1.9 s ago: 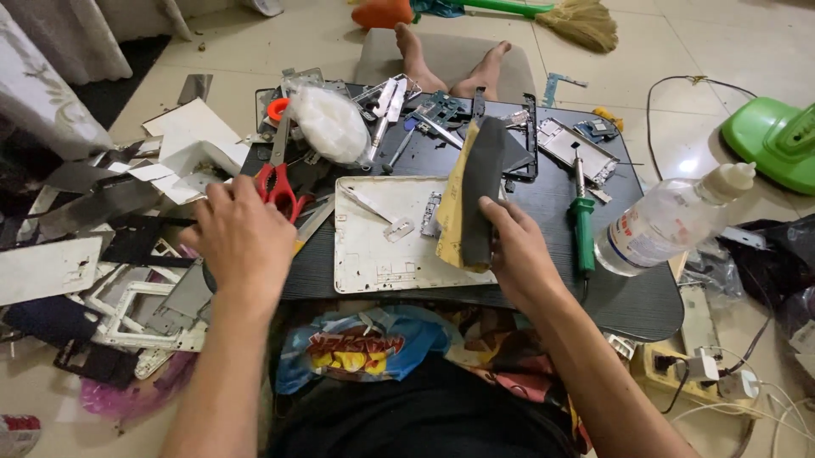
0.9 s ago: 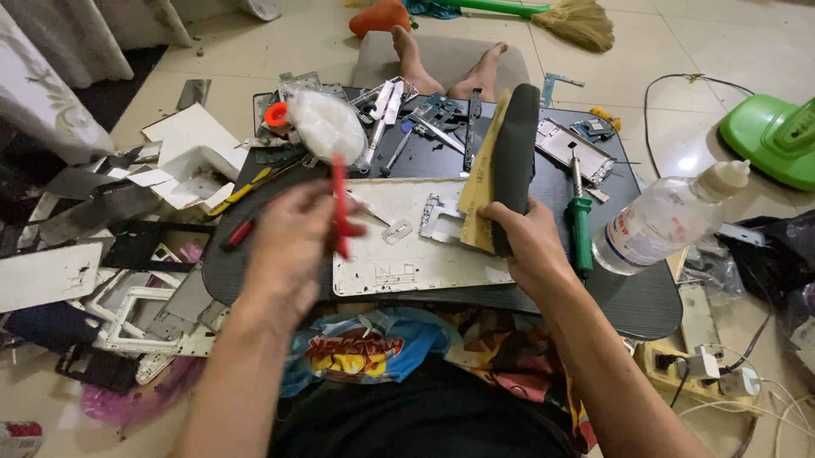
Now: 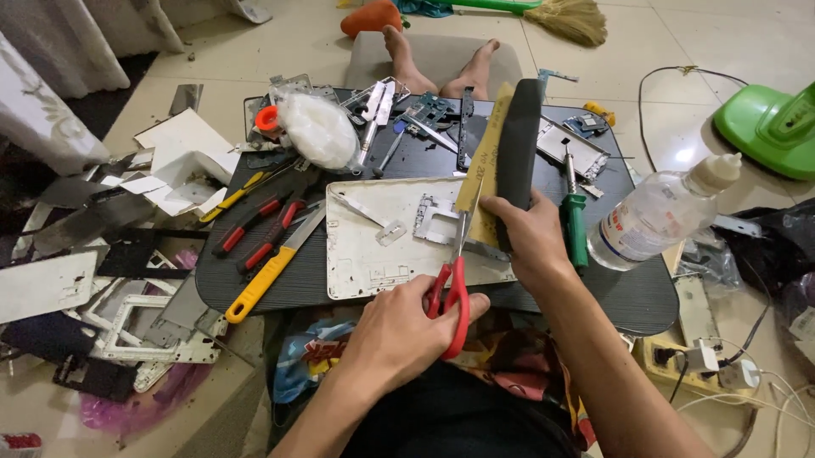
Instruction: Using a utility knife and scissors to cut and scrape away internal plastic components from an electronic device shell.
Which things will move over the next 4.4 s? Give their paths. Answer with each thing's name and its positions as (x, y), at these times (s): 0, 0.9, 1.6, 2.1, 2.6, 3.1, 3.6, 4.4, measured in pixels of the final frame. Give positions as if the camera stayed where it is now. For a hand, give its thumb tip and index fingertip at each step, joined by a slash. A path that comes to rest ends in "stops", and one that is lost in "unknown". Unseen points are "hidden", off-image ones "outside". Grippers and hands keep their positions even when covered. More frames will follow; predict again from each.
red-handled scissors: (456, 265) (452, 265) (380, 279) (386, 287) (384, 288) (384, 287) (379, 257) (435, 252)
curled black and yellow sandpaper sheet: (506, 165) (495, 175) (481, 174) (449, 199) (445, 201) (443, 200) (435, 166) (483, 155)
left hand: (484, 300)/(435, 331) (465, 298)/(441, 311) (371, 285)/(382, 329) (381, 312)/(374, 333) (374, 317)/(374, 328) (373, 322)/(377, 322) (377, 284)/(385, 287) (424, 290)/(424, 265)
right hand: (490, 202)/(491, 197) (481, 211)/(480, 205) (487, 218)/(491, 199) (471, 242)/(476, 219) (472, 245)/(475, 223) (470, 245)/(473, 225) (574, 148)/(491, 166) (486, 193)/(475, 202)

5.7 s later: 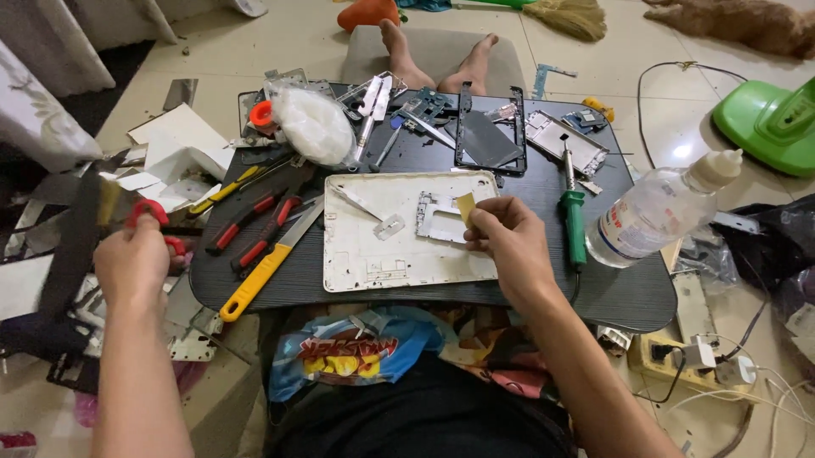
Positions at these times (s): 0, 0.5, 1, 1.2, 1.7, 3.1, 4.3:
red-handled scissors: (146, 212) (174, 247) (189, 307) stops
curled black and yellow sandpaper sheet: (74, 248) (87, 287) (116, 249) (136, 244) stops
small yellow sandpaper piece: (466, 207) (457, 218) (448, 221) (438, 225) (423, 231) hidden hidden
silver phone inner frame: (448, 219) (448, 219) (448, 219) (448, 219) (448, 219) (465, 227) (473, 229)
yellow-handled knife: (274, 257) (274, 257) (274, 257) (307, 224) (307, 244) stops
left hand: (144, 221)/(166, 239) (189, 255)/(181, 281) (188, 220)/(173, 219) (278, 215)/(279, 207) (378, 234)/(407, 209) (413, 243)/(426, 241) (416, 244)/(430, 243)
right hand: (477, 214)/(475, 210) (472, 223)/(471, 219) (461, 227)/(462, 221) (449, 227)/(454, 221) (436, 234)/(441, 228) (450, 255)/(486, 207) (452, 256)/(486, 216)

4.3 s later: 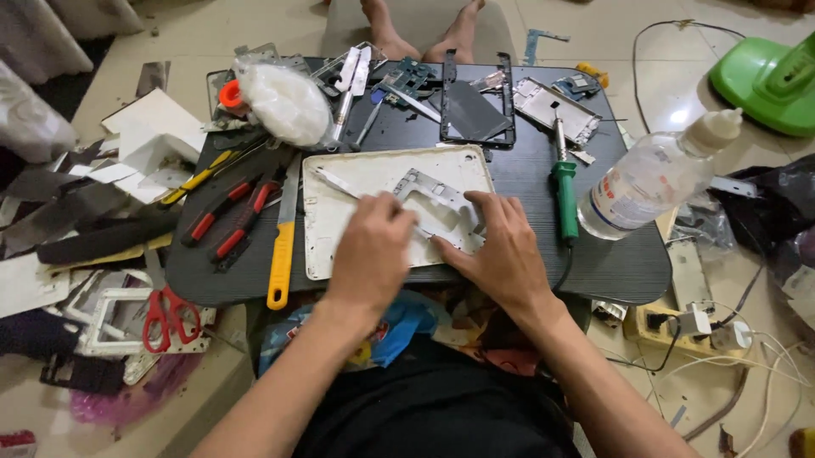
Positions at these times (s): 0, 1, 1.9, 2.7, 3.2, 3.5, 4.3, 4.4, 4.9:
left hand: (399, 226)/(414, 224) (389, 219)/(398, 220) (404, 236)/(408, 233) (399, 228)/(409, 226) (400, 236)/(409, 237) (401, 233)/(410, 232) (398, 222)/(407, 222) (398, 227)/(406, 225) (395, 243)/(412, 232)
right hand: (437, 236)/(470, 192) (429, 242)/(461, 192) (417, 237)/(430, 187) (422, 238)/(430, 186) (422, 238)/(432, 185) (423, 239)/(430, 186) (422, 238)/(430, 187) stops

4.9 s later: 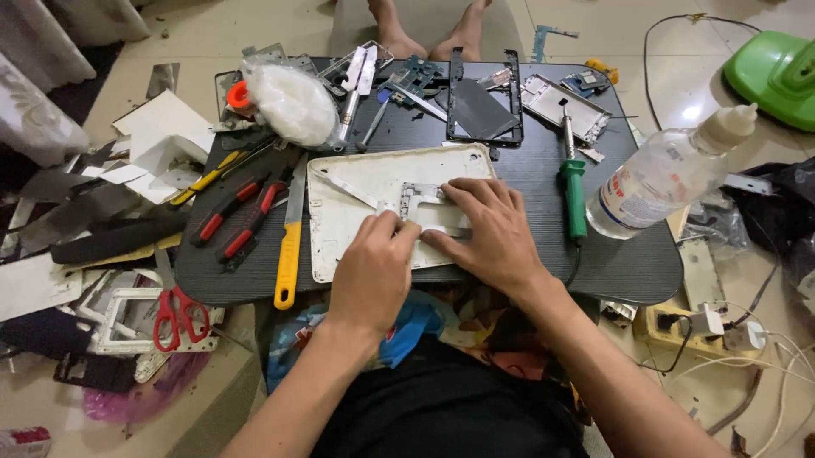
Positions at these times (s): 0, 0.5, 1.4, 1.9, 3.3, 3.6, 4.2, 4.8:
left hand: (403, 241)/(419, 229) (400, 236)/(411, 231) (393, 221)/(401, 221) (390, 218)/(396, 216) (398, 233)/(404, 225) (397, 229)/(403, 224) (400, 221)/(407, 218) (399, 232)/(407, 225)

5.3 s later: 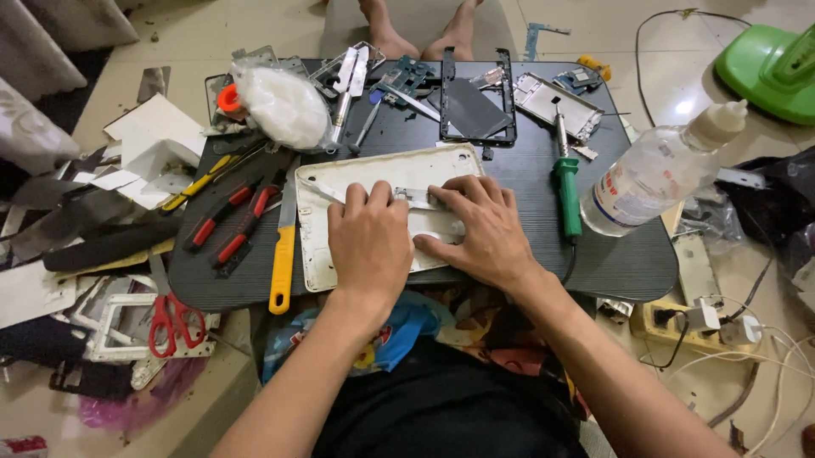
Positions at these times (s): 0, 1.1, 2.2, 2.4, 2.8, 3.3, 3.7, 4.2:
left hand: (398, 220)/(402, 212) (394, 241)/(402, 232) (382, 218)/(390, 213) (385, 213)/(390, 209) (387, 224)/(395, 222) (385, 220)/(394, 218) (395, 231)/(405, 226) (388, 218)/(395, 221)
right hand: (418, 241)/(432, 191) (420, 241)/(432, 191) (425, 227)/(448, 177) (425, 226)/(448, 184) stops

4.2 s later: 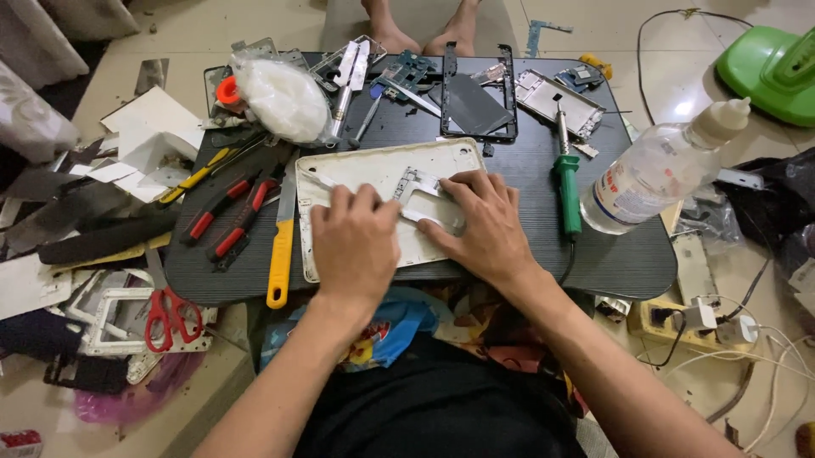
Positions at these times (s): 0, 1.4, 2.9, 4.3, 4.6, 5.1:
left hand: (385, 213)/(392, 216) (393, 217)/(404, 213) (377, 199)/(381, 196) (383, 211)/(392, 215) (387, 204)/(395, 211) (385, 217)/(392, 220)

